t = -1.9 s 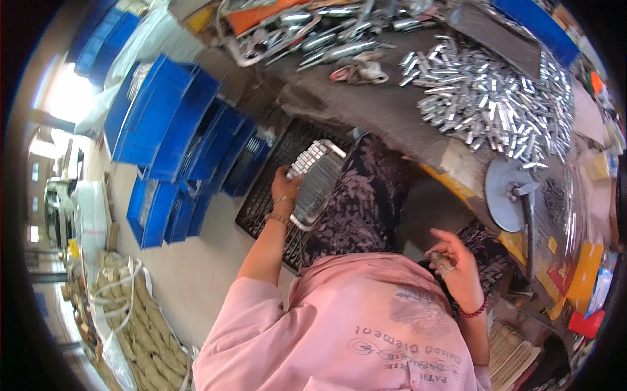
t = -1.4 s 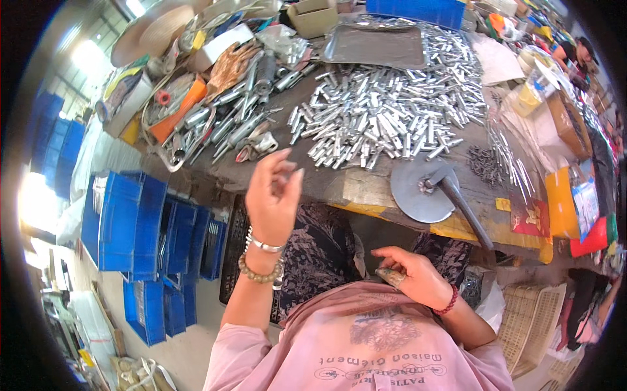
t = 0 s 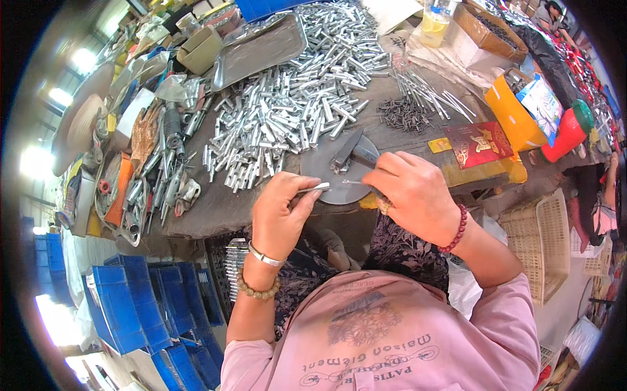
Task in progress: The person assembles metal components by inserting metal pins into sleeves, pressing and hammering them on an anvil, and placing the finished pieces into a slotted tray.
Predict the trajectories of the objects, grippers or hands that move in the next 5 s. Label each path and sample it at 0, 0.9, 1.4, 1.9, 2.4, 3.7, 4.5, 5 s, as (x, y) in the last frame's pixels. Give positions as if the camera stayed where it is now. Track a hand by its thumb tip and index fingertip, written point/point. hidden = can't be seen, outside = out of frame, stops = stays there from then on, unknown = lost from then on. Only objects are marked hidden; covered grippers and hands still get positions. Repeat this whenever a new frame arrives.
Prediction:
dark-handled hammer: (364, 156) (364, 156) (364, 156) (364, 156) hidden (371, 157) (362, 160) (376, 162)
silver metal sleeve: (315, 188) (325, 190) (322, 192) (321, 192) (328, 189) stops
thin metal rod: (357, 182) (346, 186) (352, 183) (352, 185) (345, 186) (360, 180) (357, 181) (355, 211)
left hand: (315, 194)/(315, 183) (318, 197)/(318, 184) (316, 197)/(316, 188) (317, 198)/(315, 189) (320, 197)/(320, 186) (322, 197)/(320, 187) (320, 196)/(319, 185) (318, 207)/(303, 175)
right hand: (380, 194)/(376, 186) (365, 190)/(367, 189) (409, 159)/(398, 144) (451, 127)/(443, 121) (353, 174)/(328, 159) (400, 175)/(384, 148) (398, 178)/(363, 153) (365, 233)/(361, 219)

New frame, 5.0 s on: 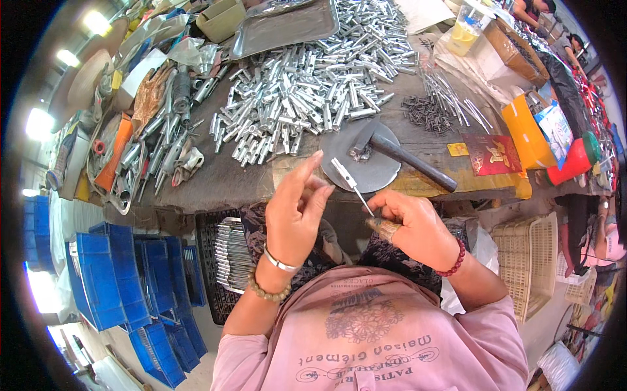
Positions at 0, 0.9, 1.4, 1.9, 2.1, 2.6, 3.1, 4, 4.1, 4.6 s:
silver metal sleeve: (342, 171) (224, 250) (227, 266) (224, 265) (226, 261) hidden hidden hidden hidden hidden
thin metal rod: (364, 202) (245, 261) (246, 271) (244, 272) (244, 269) hidden hidden hidden hidden hidden
silver metal sleeve: hidden hidden hidden hidden hidden hidden (245, 139) (347, 170) (345, 171) (341, 173)
thin metal rod: hidden hidden hidden hidden hidden hidden hidden (467, 111) (463, 117) (367, 178)
left hand: (331, 192)/(321, 157) (234, 254)/(219, 250) (232, 261)/(222, 262) (230, 261)/(212, 258) (235, 262)/(217, 258) (197, 234)/(183, 230) (253, 138)/(245, 128) (340, 177)/(346, 159) (338, 176)/(342, 161) (332, 179)/(332, 170)
right hand: (375, 225)/(372, 210) (362, 241)/(345, 216) (355, 242)/(338, 223) (357, 241)/(341, 225) (358, 241)/(342, 227) (353, 246)/(339, 230) (365, 252)/(353, 231) (469, 126)/(467, 110) (457, 134)/(455, 118) (391, 186)/(384, 180)

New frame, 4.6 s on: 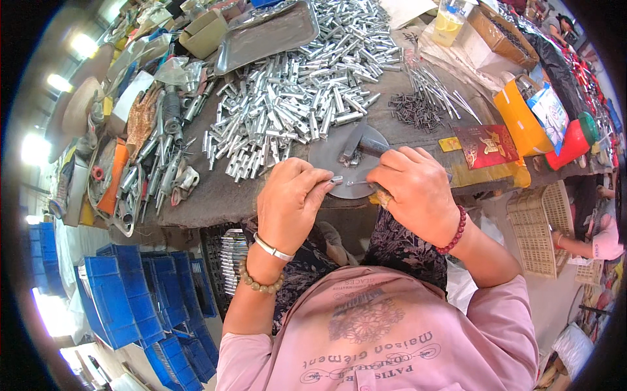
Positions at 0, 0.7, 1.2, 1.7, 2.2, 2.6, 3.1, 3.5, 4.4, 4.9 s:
dark-handled hammer: (374, 149) (374, 149) (374, 149) (374, 149) (374, 149) (374, 149) (374, 149) (375, 161) (386, 162) (386, 162)
thin metal rod: (360, 183) (356, 180) (362, 178) (363, 179) (356, 179) (358, 179) (361, 178) (368, 177) (359, 202) (355, 217)
left hand: (325, 186)/(325, 177) (328, 189)/(327, 179) (319, 189)/(321, 181) (322, 189)/(322, 180) (329, 187)/(328, 178) (327, 187)/(328, 179) (327, 187)/(328, 179) (327, 187)/(328, 176) (329, 190)/(329, 168) (332, 205)/(309, 175)
right hand: (384, 188)/(376, 184) (377, 181)/(370, 175) (409, 158)/(402, 145) (459, 129)/(451, 123) (375, 169)/(367, 163) (357, 180)/(352, 174) (379, 172)/(367, 152) (410, 183)/(383, 152) (379, 218)/(380, 205) (365, 244)/(362, 229)

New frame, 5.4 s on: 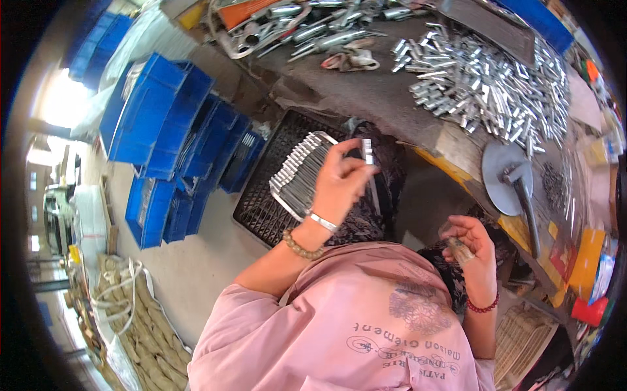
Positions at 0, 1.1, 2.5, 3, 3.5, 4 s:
thin metal rod: hidden hidden (564, 198) (503, 194) (496, 191) (496, 196)
left hand: (369, 168)/(357, 145) (282, 153)/(269, 146) (476, 169)/(487, 166) (474, 177)/(479, 169) stops
right hand: (450, 243)/(451, 219) (439, 237)/(435, 220) (566, 210)/(568, 208) (509, 215)/(512, 204) (504, 209)/(504, 198) (531, 213)/(535, 203)

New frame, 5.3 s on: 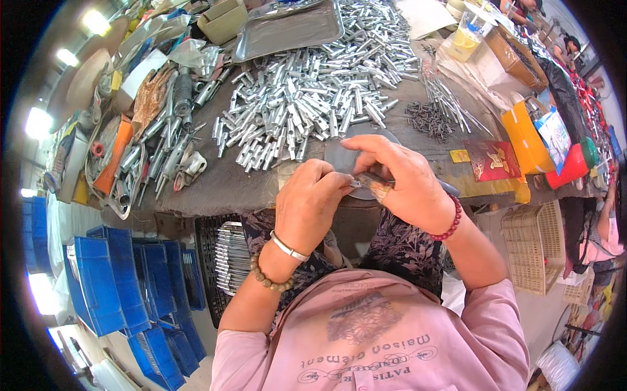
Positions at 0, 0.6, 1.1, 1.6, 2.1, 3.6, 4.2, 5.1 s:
dark-handled hammer: (390, 158) (390, 158) (397, 162) (384, 180) (390, 159) (398, 164) stops
silver metal sleeve: (354, 183) (354, 183) (354, 183) (350, 184) (351, 183) (227, 278) (226, 276) hidden
thin metal rod: hidden hidden (381, 182) (377, 183) (374, 184) (249, 286) (246, 283) hidden
left hand: (341, 189)/(343, 181) (344, 188)/(344, 181) (344, 188)/(345, 178) (340, 187)/(343, 176) (340, 189)/(343, 177) (237, 272)/(225, 270) (230, 273)/(221, 274) (277, 151)/(261, 125)
right hand: (371, 181)/(347, 148) (366, 186)/(337, 162) (413, 179)/(399, 144) (422, 204)/(399, 177) (410, 190)/(396, 175) (359, 247)/(340, 221) (357, 247)/(338, 229) (355, 259)/(341, 241)

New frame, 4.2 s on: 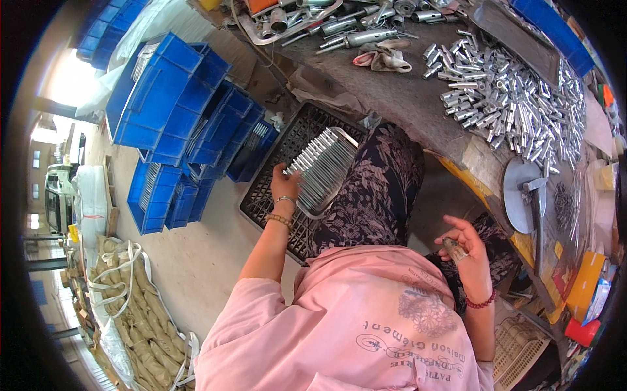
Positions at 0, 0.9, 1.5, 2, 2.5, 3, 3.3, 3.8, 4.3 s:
silver metal sleeve: hidden (467, 114) (463, 118) (502, 183) (502, 190) (500, 195) stops
thin metal rod: hidden hidden hidden (573, 226) (519, 214) (515, 210) (510, 206) (512, 211) (515, 215)
left hand: (297, 172)/(285, 166) (471, 119)/(478, 89) (467, 117)/(465, 73) (495, 186)/(505, 176) (495, 191)/(505, 185) (492, 189)/(499, 184) (491, 191)/(499, 187) (488, 188)/(497, 184) (493, 192)/(501, 186)
right hand: (447, 245)/(445, 218) (441, 253)/(443, 230) (565, 246)/(569, 235) (572, 241)/(573, 236) (523, 235)/(528, 230) (518, 230)/(522, 223) (512, 228)/(516, 219) (560, 241)/(564, 234) (562, 236)/(563, 224)

